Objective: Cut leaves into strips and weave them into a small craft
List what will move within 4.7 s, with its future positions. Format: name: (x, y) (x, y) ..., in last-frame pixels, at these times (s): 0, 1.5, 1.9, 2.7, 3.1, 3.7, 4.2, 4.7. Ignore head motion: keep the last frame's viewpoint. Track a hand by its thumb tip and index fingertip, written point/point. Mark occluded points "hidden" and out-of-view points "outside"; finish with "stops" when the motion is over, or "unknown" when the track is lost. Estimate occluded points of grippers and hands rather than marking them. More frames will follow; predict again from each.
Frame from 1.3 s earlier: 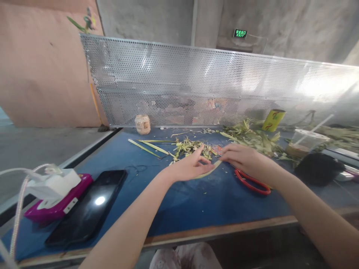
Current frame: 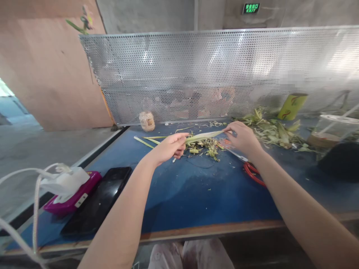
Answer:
bunch of pale green leaf strips: (197, 137) (201, 179) (200, 181) (201, 179) (201, 175) (208, 174) (201, 162) (196, 160)
left hand: (186, 139)/(190, 134) (197, 159)/(199, 147) (195, 159)/(197, 145) (196, 156)/(190, 138) (194, 149)/(187, 132) (190, 145)/(184, 124) (186, 134)/(177, 114) (187, 136)/(177, 113)
right hand: (227, 133)/(224, 134) (186, 166)/(188, 167) unknown

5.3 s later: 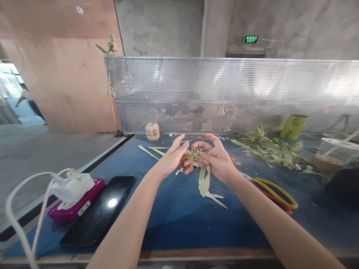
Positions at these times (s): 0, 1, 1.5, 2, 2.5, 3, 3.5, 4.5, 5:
bunch of pale green leaf strips: (204, 172) (206, 171) (209, 164) (206, 163) (213, 161) (204, 154) (214, 159) (221, 159) (222, 159)
left hand: (190, 142)/(186, 133) (197, 154)/(182, 127) (184, 142)/(164, 126) (188, 144)/(182, 131) (215, 168)/(204, 146) (207, 155)/(195, 138) (211, 165)/(201, 147) (215, 178)/(207, 153) (214, 180)/(205, 157)
right hand: (200, 153)/(205, 137) (204, 152)/(207, 133) (213, 143)/(216, 132) (211, 145)/(217, 133) (221, 139)/(232, 129) (209, 141)/(207, 141) (223, 133)/(219, 142) (236, 130)/(232, 144) (240, 128)/(234, 142)

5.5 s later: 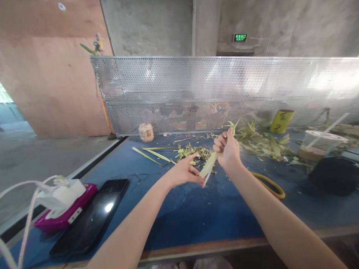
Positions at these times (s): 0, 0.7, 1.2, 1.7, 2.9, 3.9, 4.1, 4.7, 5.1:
bunch of pale green leaf strips: (214, 156) (215, 156) (215, 156) (215, 155) (198, 152) (208, 145) (206, 146) (205, 149) (198, 152)
left hand: (206, 183)/(196, 153) (206, 182)/(192, 156) (203, 176)/(198, 160) (198, 171)/(191, 152) (198, 156)/(192, 150) (175, 180)/(174, 153) (174, 180)/(171, 153) (186, 163)/(176, 137) (196, 144)/(189, 136)
right hand: (234, 125)/(227, 139) (237, 124)/(230, 138) (236, 124)/(231, 137) (232, 124)/(228, 139) (207, 137)/(204, 137) (213, 133)/(210, 131) (212, 133)/(209, 132) (209, 136)/(206, 135) (200, 141)/(196, 143)

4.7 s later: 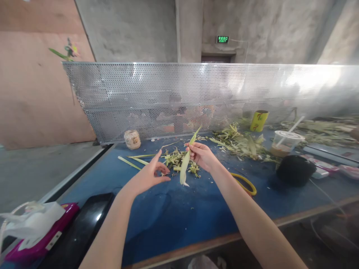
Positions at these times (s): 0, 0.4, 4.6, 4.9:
bunch of pale green leaf strips: (186, 159) (180, 163) (161, 157) (161, 157)
left hand: (169, 175)/(159, 148) (177, 156)/(173, 146) (161, 156)/(155, 142) (162, 156)/(155, 142)
right hand: (190, 147)/(187, 146) (180, 154)/(177, 155) unknown

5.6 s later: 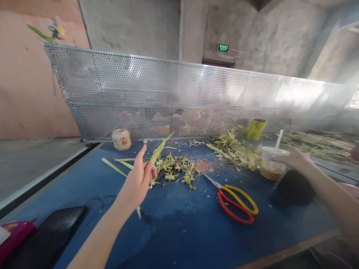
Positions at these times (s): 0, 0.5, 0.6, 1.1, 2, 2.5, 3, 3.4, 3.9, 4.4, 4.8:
bunch of pale green leaf strips: (150, 164) (152, 165) (152, 164) (138, 158) (140, 160) (140, 161) (141, 160) (140, 163) (145, 165) (156, 175) (167, 181)
left hand: (152, 164)/(146, 145) (152, 165)/(146, 145) (152, 164)/(145, 145) (139, 156)/(130, 139) (140, 158)/(130, 140) (141, 159)/(131, 141) (140, 159)/(131, 141) (140, 160)/(132, 142) (146, 160)/(140, 145) (161, 166)/(157, 154) (173, 174)/(168, 161)
right hand: (271, 151)/(287, 148) (252, 152)/(265, 140) (232, 161)/(235, 152) (153, 208)/(148, 201) (150, 207)/(142, 201) (154, 210)/(141, 204) (148, 214)/(141, 204) (151, 207)/(143, 203) (160, 180)/(163, 175) (168, 172)/(167, 170) (174, 167)/(170, 169)

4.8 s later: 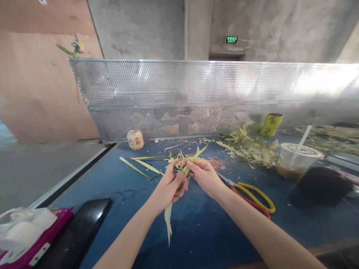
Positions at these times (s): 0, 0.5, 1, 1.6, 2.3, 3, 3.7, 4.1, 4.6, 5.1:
bunch of pale green leaf strips: (181, 176) (182, 180) (188, 188) (187, 190) (182, 186) (181, 183) (181, 174) (181, 176) (179, 178) (179, 180)
left hand: (186, 170)/(180, 158) (183, 167)/(177, 157) (187, 170)/(183, 168) (181, 172)/(181, 162) (178, 165)/(172, 155) (176, 162)/(174, 158) (184, 166)/(168, 151) (183, 162)/(168, 148) (183, 164)/(160, 145) (186, 164)/(168, 146)
right hand: (187, 163)/(182, 165) (193, 159)/(192, 166) (192, 160)/(192, 165) (187, 163)/(188, 169) (183, 165)/(179, 168) (184, 164)/(182, 170) (186, 162)/(186, 168) (186, 163)/(188, 170) (184, 166)/(186, 173) (186, 165)/(183, 174)

